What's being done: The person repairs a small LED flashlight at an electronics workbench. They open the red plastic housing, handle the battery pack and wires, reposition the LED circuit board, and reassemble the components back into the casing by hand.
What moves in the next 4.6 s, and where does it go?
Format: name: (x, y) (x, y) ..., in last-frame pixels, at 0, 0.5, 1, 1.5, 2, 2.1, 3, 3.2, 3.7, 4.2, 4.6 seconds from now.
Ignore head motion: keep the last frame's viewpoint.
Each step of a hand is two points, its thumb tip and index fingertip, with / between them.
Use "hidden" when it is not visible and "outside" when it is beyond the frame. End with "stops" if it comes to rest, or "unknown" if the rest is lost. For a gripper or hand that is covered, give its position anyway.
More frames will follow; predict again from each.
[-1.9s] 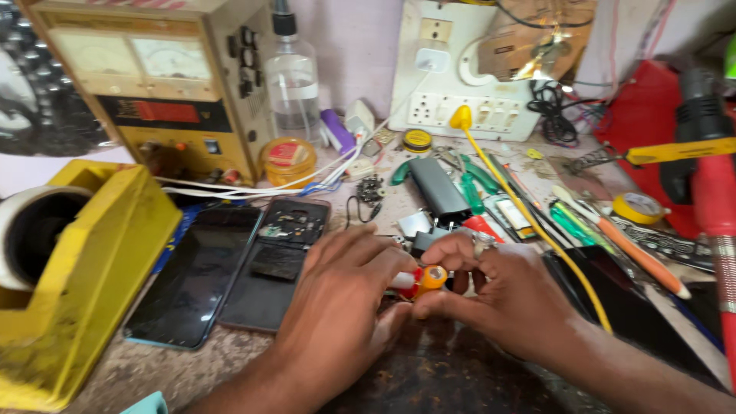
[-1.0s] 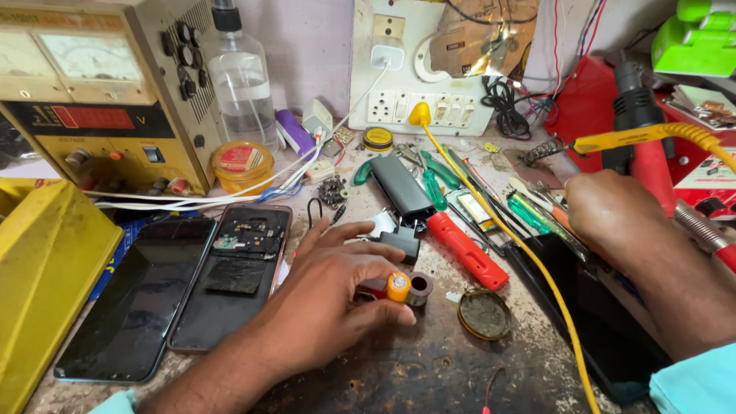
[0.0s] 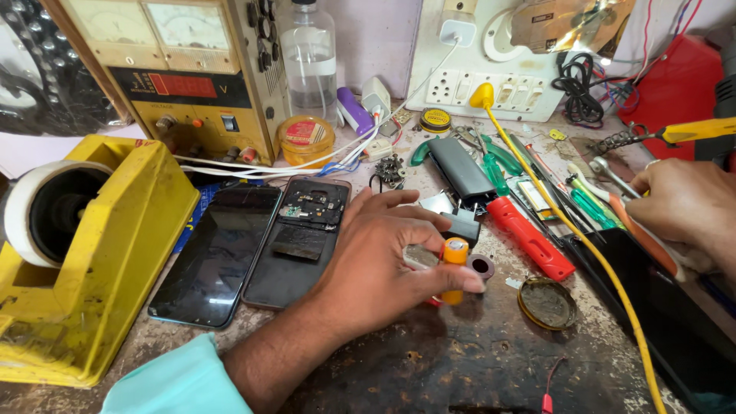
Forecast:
orange cylindrical battery: (454, 269) (442, 235) (415, 186) (415, 194) (347, 129) (335, 124) (363, 160) (355, 158) (335, 149) (357, 149) (359, 153)
red plastic flashlight housing half: (428, 296) (427, 274) (431, 229) (427, 244) (412, 244) (414, 246) (362, 274) (352, 278) (361, 267) (412, 277) (407, 279)
steel open-ended wrench: (619, 182) (588, 152) (541, 213) (494, 285) (477, 290) (477, 290) (403, 328) (378, 315) (389, 288) (424, 254) (413, 258)
small narrow circuit board: hidden hidden hidden hidden (371, 206) (367, 202) (364, 236) (359, 227) (358, 216) (378, 190) (379, 192)
left hand: (468, 293)/(444, 265) (449, 223)/(441, 234) (410, 175)/(415, 181) (406, 177)/(419, 188) (317, 105)/(359, 127) (305, 102)/(349, 121) (338, 140)/(366, 157) (328, 138)/(355, 156) (303, 132)/(337, 142) (337, 139)/(354, 141) (341, 141)/(358, 145)
right hand: (630, 209)/(631, 195) (604, 180)/(607, 164) (533, 236)/(521, 238) (472, 273)/(453, 247) (481, 289)/(460, 260) (484, 290)/(463, 263) (407, 300)/(368, 283) (404, 290)/(389, 281) (408, 269)/(392, 263) (435, 259)/(428, 238) (413, 257)/(406, 250)

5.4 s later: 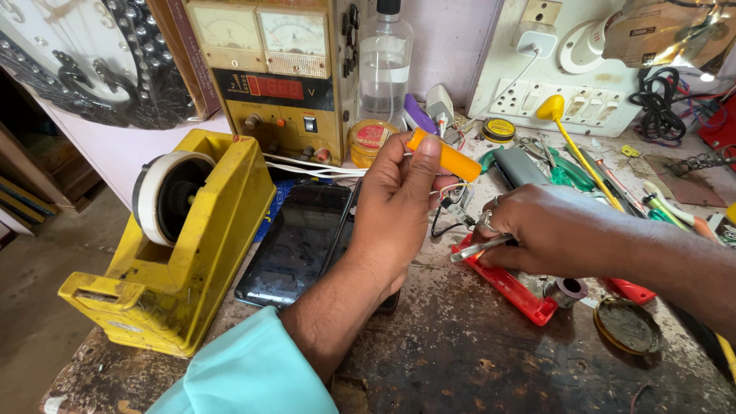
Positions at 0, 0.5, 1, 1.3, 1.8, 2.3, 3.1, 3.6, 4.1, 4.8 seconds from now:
orange cylindrical battery: (446, 156) (416, 122) (481, 191) (530, 264) (547, 300) (529, 296) (543, 286) (551, 317) (554, 317) (558, 315)
red plastic flashlight housing half: (507, 282) (515, 288) (555, 270) stops
steel open-ended wrench: (485, 245) (494, 265) (524, 295) (602, 254) (593, 299) (574, 303) (576, 296) (686, 251) (652, 304) (655, 315)
small narrow circuit board: (455, 207) (445, 188) hidden hidden hidden hidden (516, 293) stops
white LED strip: hidden (455, 174) (459, 253) hidden hidden hidden (502, 267) stops
round LED on star-shaped board: hidden (472, 239) (411, 318) (435, 348) hidden hidden (459, 275) stops
left hand: (431, 143)/(441, 145) (390, 111)/(415, 119) (485, 186)/(484, 168) (536, 271)/(536, 248) (526, 326)/(529, 283) (487, 298)/(501, 265) (540, 361)/(518, 314) (554, 343)/(534, 311) (557, 343)/(534, 322) (559, 343)/(537, 320)
right hand: (488, 264)/(487, 247) (492, 272)/(465, 233) (539, 299)/(512, 266) (551, 261)/(544, 240) (549, 318)/(539, 274) (544, 318)/(545, 276) (541, 310)/(551, 273) (648, 275)/(606, 232) (675, 315)/(649, 278) (685, 348)/(662, 297)

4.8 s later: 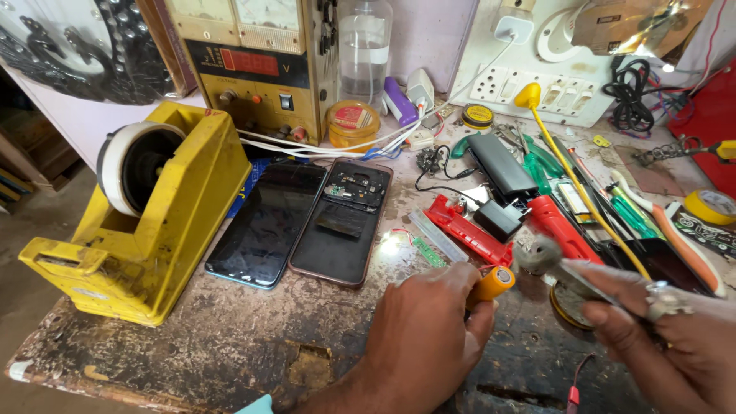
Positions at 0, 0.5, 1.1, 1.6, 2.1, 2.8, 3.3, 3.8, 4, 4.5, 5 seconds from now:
orange cylindrical battery: (492, 284) (493, 284) (494, 284) (496, 272) (488, 256) (486, 298) (483, 304) (485, 304) (486, 299) (498, 188) (465, 164)
steel open-ended wrench: (589, 290) (621, 272) (620, 264) (560, 276) (544, 238) (564, 289) (546, 315) (548, 314) (628, 278) (712, 235) (715, 227)
white LED strip: (438, 237) (438, 237) (438, 237) (438, 237) (438, 237) (438, 237) (438, 237) (438, 237) (438, 237) (520, 217) (496, 165)
left hand: (491, 309)/(474, 289) (493, 308)/(475, 296) (491, 307)/(477, 285) (506, 289)/(468, 215) (501, 287)/(491, 253) (503, 327)/(480, 300) (498, 329)/(476, 308) (499, 329)/(477, 306) (499, 326)/(478, 300) (508, 192)/(490, 150) (466, 148)/(459, 138)
right hand: (611, 318)/(596, 274) (625, 299)/(616, 261) (629, 286)/(613, 245) (528, 327)/(548, 302) (533, 276)/(532, 252) (591, 321)/(573, 284) (586, 337)/(573, 292) (595, 346)/(586, 301) (646, 298)/(632, 266) (725, 256)/(709, 230) (634, 227)/(639, 198)

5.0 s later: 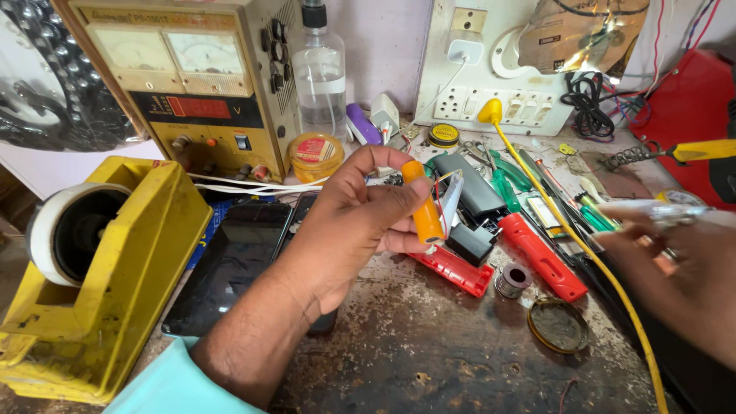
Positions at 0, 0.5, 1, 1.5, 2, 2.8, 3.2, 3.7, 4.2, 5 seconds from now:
orange cylindrical battery: (422, 202) (453, 207) (454, 226) (437, 223) (403, 243) (421, 250) (441, 267) (439, 268) (445, 254) (467, 258)
small narrow circuit board: hidden hidden (467, 220) (478, 241) (463, 198) (486, 199) (498, 201) (494, 205) (504, 204) (510, 205)
white LED strip: (451, 205) hidden hidden hidden hidden hidden hidden hidden (403, 194) (437, 201)
round LED on star-shaped board: hidden hidden (493, 231) (467, 246) (528, 191) (558, 186) (561, 167) hidden hidden hidden
left hand: (420, 187)/(415, 174) (425, 179)/(419, 187) (425, 191)/(459, 183) (414, 181)/(432, 187) (437, 209)/(439, 200) (453, 217)/(451, 210) (476, 233)/(477, 223) (475, 233)/(477, 224) (468, 243)/(475, 231) (487, 260)/(435, 166)
right hand: (605, 243)/(606, 212) (458, 275)/(480, 216) (481, 250)/(474, 210) (499, 239)/(466, 228) (530, 211)/(537, 185) (508, 215)/(500, 185) (527, 191)/(486, 202) (522, 195)/(482, 205) (531, 209)/(494, 196) (540, 193)/(507, 193)

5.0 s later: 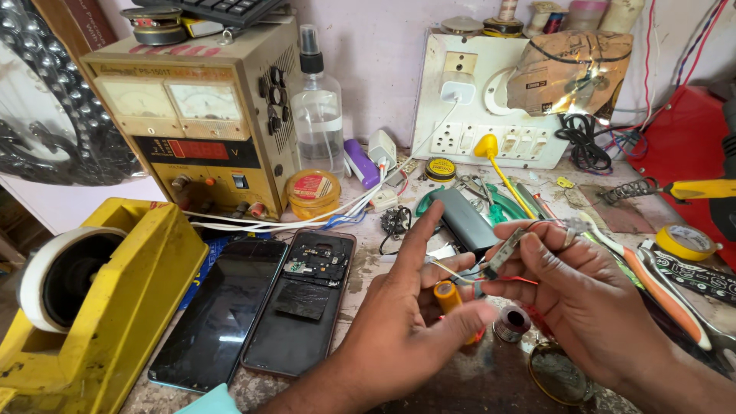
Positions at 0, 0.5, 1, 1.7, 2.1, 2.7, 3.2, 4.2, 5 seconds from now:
orange cylindrical battery: (458, 310) (488, 325) (492, 330) (494, 333) (500, 340) (499, 339) (492, 324) (489, 316) (493, 322)
small narrow circuit board: (504, 252) (515, 257) (509, 259) (510, 266) (517, 268) (515, 267) (519, 262) stops
white LED strip: (427, 246) (449, 250) (447, 294) (446, 276) (462, 286) (456, 282) (431, 261) (433, 265) (445, 279)
round LED on star-shaped board: hidden hidden hidden hidden hidden (529, 207) hidden hidden (561, 209)
left hand: (479, 315)/(425, 211) (437, 263)/(413, 192) (410, 270)/(438, 243) (453, 278)/(448, 236) (470, 293)/(472, 260) (464, 288)/(461, 258) (438, 264)/(435, 238) (444, 269)/(439, 242) (453, 282)/(464, 253)
right hand: (535, 238)/(502, 236) (538, 236)/(501, 239) (531, 239)/(487, 242) (520, 245)/(488, 256) (528, 246)/(499, 268) (527, 248)/(489, 266) (536, 241)/(497, 248) (528, 251)/(490, 242) (534, 251)/(494, 259)

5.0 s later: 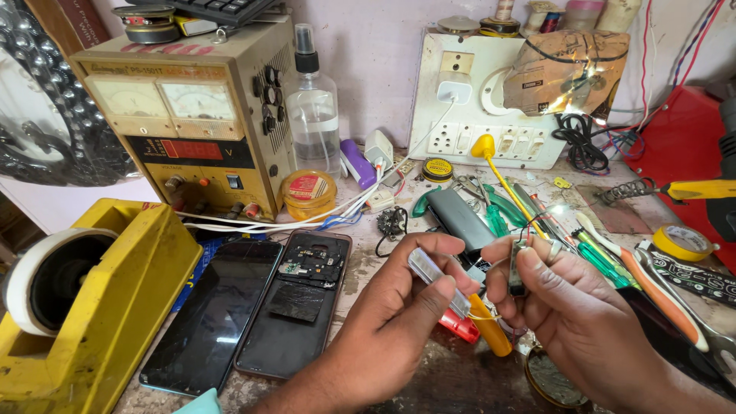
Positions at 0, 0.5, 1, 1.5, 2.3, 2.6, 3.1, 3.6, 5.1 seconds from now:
orange cylindrical battery: (489, 325) (491, 337) (501, 347) (500, 342) (494, 331) (495, 334) (489, 340) (495, 332) (496, 356)
small narrow circuit board: (517, 267) (505, 273) (517, 284) (526, 280) (536, 265) (536, 268) (524, 263) (521, 256) (485, 302)
white LED strip: (439, 282) (438, 280) (442, 282) (447, 277) (461, 253) (460, 256) (439, 263) (483, 347) (497, 401)
round LED on star-shaped board: (558, 210) hidden hidden hidden hidden hidden hidden (555, 191) (416, 256)
left hand: (448, 286)/(459, 256) (444, 283)/(451, 243) (451, 286)/(449, 232) (444, 284)/(445, 233) (396, 282)/(394, 226) (410, 288)/(419, 269) (449, 271)/(452, 276) (452, 304)/(479, 302) (441, 263)/(451, 248)
right hand: (530, 253)/(490, 262) (488, 300)/(481, 276) (479, 312)/(504, 316) (484, 303)/(520, 315) (494, 287)/(522, 291) (492, 290)/(518, 291) (508, 275)/(496, 273) (533, 255)/(512, 226) (494, 337)/(493, 300)

